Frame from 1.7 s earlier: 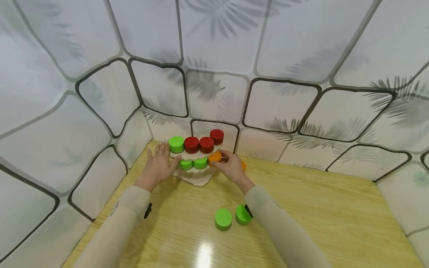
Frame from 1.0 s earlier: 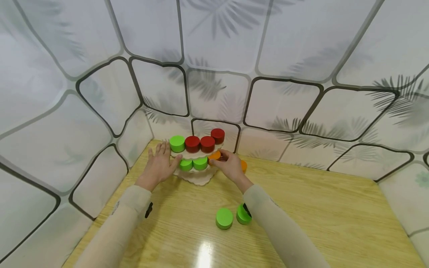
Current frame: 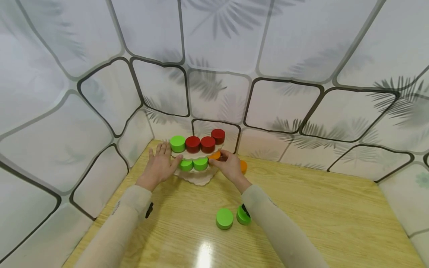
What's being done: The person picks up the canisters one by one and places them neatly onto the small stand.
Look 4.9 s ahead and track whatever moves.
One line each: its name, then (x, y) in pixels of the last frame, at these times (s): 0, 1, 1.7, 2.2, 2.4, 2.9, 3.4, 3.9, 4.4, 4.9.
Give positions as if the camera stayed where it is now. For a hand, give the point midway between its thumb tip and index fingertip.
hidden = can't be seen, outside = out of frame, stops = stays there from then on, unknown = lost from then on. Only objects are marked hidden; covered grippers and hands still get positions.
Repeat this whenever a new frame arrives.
green canister: (243, 215) (243, 215) (243, 215) (243, 215) (243, 215) (245, 215) (246, 215) (244, 213) (238, 206) (222, 196)
right hand: (214, 155) (228, 163) (239, 179) (244, 194) (246, 199) (246, 209) (246, 211) (245, 210) (238, 203) (222, 193)

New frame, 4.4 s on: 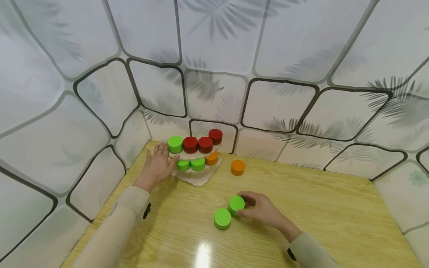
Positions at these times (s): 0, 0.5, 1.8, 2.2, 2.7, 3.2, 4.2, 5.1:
green canister: (236, 205) (220, 196) (202, 182) (200, 180) (196, 178) (192, 178) stops
right hand: (236, 203) (220, 193) (201, 181) (200, 178) (202, 177) (198, 178) (195, 179) (215, 184)

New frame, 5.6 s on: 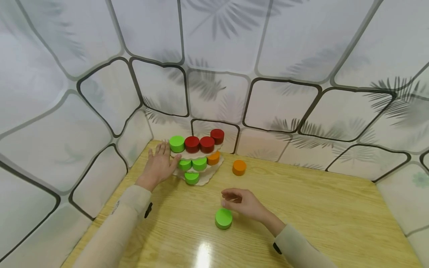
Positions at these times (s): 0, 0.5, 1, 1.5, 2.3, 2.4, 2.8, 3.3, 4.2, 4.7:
green canister: (224, 218) (224, 218) (224, 219) (224, 218) (219, 204) (218, 200) (213, 189) (208, 183) (206, 176) (205, 176)
right hand: (222, 197) (224, 210) (225, 215) (224, 216) (219, 203) (217, 200) (213, 188) (208, 182) (207, 174) (207, 174)

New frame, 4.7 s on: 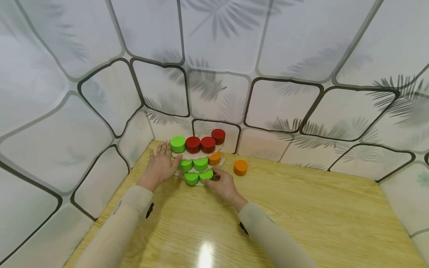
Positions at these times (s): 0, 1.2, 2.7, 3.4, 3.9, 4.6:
right hand: (208, 174) (214, 173) (244, 166) (242, 167) (241, 167) (235, 168)

